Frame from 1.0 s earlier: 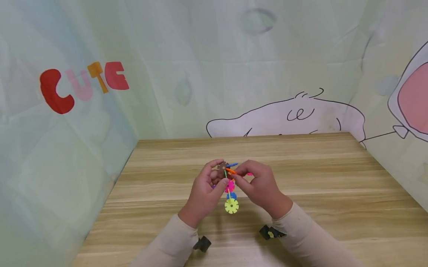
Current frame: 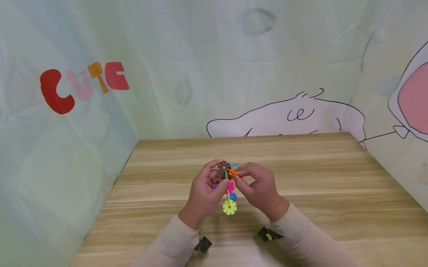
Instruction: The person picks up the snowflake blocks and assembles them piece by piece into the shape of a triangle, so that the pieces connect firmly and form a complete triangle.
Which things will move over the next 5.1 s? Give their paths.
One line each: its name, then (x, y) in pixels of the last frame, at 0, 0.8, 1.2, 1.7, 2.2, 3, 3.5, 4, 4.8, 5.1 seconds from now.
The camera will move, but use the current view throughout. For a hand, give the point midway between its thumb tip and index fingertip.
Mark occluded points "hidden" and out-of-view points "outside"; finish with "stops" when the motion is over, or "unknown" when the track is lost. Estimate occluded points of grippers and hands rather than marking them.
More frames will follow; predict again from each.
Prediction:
multicolored snowflake block assembly: (228, 184) (231, 187) (224, 182) (221, 182) (222, 182) (224, 183) (219, 186) (213, 186) stops
orange snowflake block: (233, 172) (237, 176) (235, 173) (244, 164) (242, 168) (240, 168) (233, 173) (229, 172) stops
right hand: (226, 175) (223, 175) (225, 170) (236, 162) (233, 164) (231, 165) (225, 169) (231, 165) (226, 200) (229, 201)

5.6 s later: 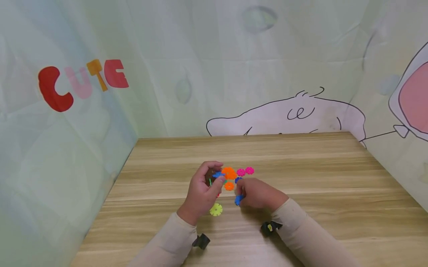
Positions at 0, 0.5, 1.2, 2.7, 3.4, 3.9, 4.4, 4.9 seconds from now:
light blue snowflake block: (239, 200) (237, 174) (237, 171) (236, 172) (235, 170) (235, 171) stops
pink snowflake block: (249, 171) hidden hidden hidden hidden (249, 171) (247, 178) (250, 183)
right hand: (231, 199) (227, 171) (229, 171) (228, 173) (229, 167) (240, 172) (241, 179) (243, 185)

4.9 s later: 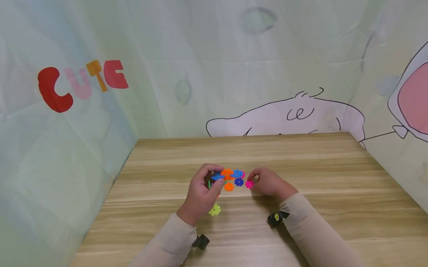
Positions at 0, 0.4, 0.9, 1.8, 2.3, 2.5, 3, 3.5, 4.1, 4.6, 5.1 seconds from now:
multicolored snowflake block assembly: (211, 183) (209, 182) (203, 177) (199, 168) (200, 171) stops
orange snowflake block: (227, 173) (225, 172) (219, 169) (216, 160) stops
light blue snowflake block: (237, 174) (235, 173) (230, 169) (227, 160) stops
pink snowflake block: (249, 184) (251, 188) (246, 174) (254, 154) (246, 158) (245, 159) (242, 160) stops
left hand: (216, 174) (213, 173) (207, 169) (203, 160) (204, 163) (205, 163) (207, 163) (209, 163) (208, 162) stops
right hand: (243, 186) (244, 188) (238, 174) (244, 155) (236, 158) (235, 159) (231, 159) (231, 157) (232, 155) (227, 175) (230, 184)

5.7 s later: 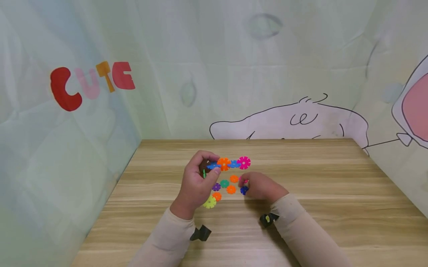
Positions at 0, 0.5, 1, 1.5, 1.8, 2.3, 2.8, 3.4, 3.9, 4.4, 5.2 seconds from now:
multicolored snowflake block assembly: (208, 172) (207, 172) (206, 171) (206, 171) (206, 171) (207, 172) (207, 172) (209, 171) (216, 176) (217, 171) (214, 173)
orange snowflake block: (224, 164) (224, 164) (222, 163) (222, 163) (221, 163) (223, 163) (222, 164) (224, 163) (227, 164) (229, 164) (223, 175)
light blue snowflake block: (235, 164) (234, 164) (233, 163) (232, 162) (232, 162) (233, 163) (232, 164) (234, 163) (236, 164) (238, 163) (233, 175)
pink snowflake block: (244, 162) (244, 163) (243, 161) (242, 160) (241, 160) (243, 161) (242, 163) (244, 162) (246, 166) (247, 162) (241, 176)
dark blue snowflake block: (244, 190) (246, 191) (245, 167) (256, 157) (254, 157) (254, 159) (252, 163) (255, 161) (256, 162) (257, 163) (253, 170)
left hand: (212, 163) (211, 163) (210, 163) (210, 163) (209, 163) (211, 164) (211, 165) (213, 162) (212, 159) (202, 152) (203, 151)
right hand: (235, 191) (237, 190) (238, 163) (247, 156) (246, 158) (244, 160) (241, 163) (235, 158) (229, 168) (229, 162) (224, 169)

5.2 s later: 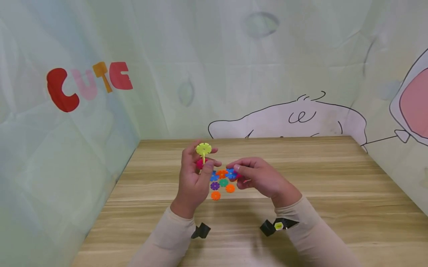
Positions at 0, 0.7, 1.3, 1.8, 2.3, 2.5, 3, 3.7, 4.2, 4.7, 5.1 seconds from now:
multicolored snowflake block assembly: (213, 173) (209, 175) (210, 175) (210, 175) (210, 177) (210, 178) (210, 179) (216, 184) (220, 188) stops
orange snowflake block: (222, 174) (220, 175) (221, 175) (221, 176) (222, 178) (221, 178) (220, 179) (226, 188) (229, 193) (228, 197) (228, 197)
light blue snowflake block: (231, 174) (230, 175) (230, 175) (231, 176) (231, 178) (231, 178) (230, 179) (235, 191) (237, 196) (236, 201) (236, 201)
pink snowflake block: (239, 175) (239, 174) (240, 175) (241, 175) (241, 176) (240, 176) (240, 177) (243, 191) (246, 199) (244, 204) (244, 204)
dark blue snowflake block: (251, 169) (248, 175) (250, 174) (250, 175) (250, 177) (250, 177) (249, 178) (252, 194) (254, 203) (251, 210) (252, 209)
orange snowflake block: (216, 195) (216, 195) (215, 195) (227, 200) (233, 203) (234, 204) (242, 170) (234, 158) (233, 160) (233, 163) (232, 164)
left hand: (201, 151) (191, 146) (190, 146) (190, 146) (191, 147) (191, 147) (190, 148) (205, 155) (213, 160) (215, 161) (217, 162)
right hand: (223, 168) (229, 165) (212, 198) (221, 199) (224, 203) (227, 203) (230, 174) (225, 158) (223, 161) stops

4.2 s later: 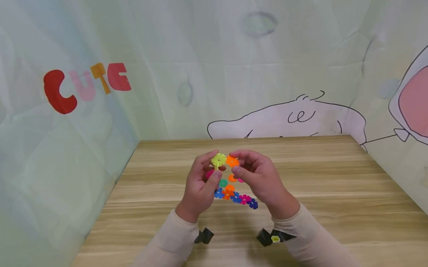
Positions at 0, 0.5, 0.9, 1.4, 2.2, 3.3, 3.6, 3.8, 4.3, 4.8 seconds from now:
light blue snowflake block: (237, 197) (236, 202) (236, 202) (233, 193) (236, 191) (236, 188) (235, 187) (237, 189) (240, 194) (240, 196)
pink snowflake block: (245, 200) (244, 205) (244, 205) (242, 193) (246, 191) (245, 186) (245, 185) (246, 188) (248, 193) (248, 196)
dark blue snowflake block: (253, 204) (251, 211) (251, 210) (250, 197) (255, 192) (255, 185) (254, 184) (256, 187) (254, 194) hidden
orange snowflake block: (232, 161) (232, 165) (231, 165) (222, 157) (211, 155) (208, 159) (208, 159) (212, 160) (218, 164) (220, 165)
pink snowflake block: (241, 180) (241, 180) (241, 180) (241, 180) (242, 178) (244, 183) (241, 163) (241, 156) (231, 163) (231, 165)
left hand: (212, 161) (214, 162) (216, 163) (205, 156) (195, 157) (199, 158) (200, 158) (204, 160) (211, 163) (213, 164)
right hand: (223, 162) (221, 165) (221, 165) (230, 153) (234, 179) (236, 181) (233, 163) (234, 155) (224, 162) (223, 163)

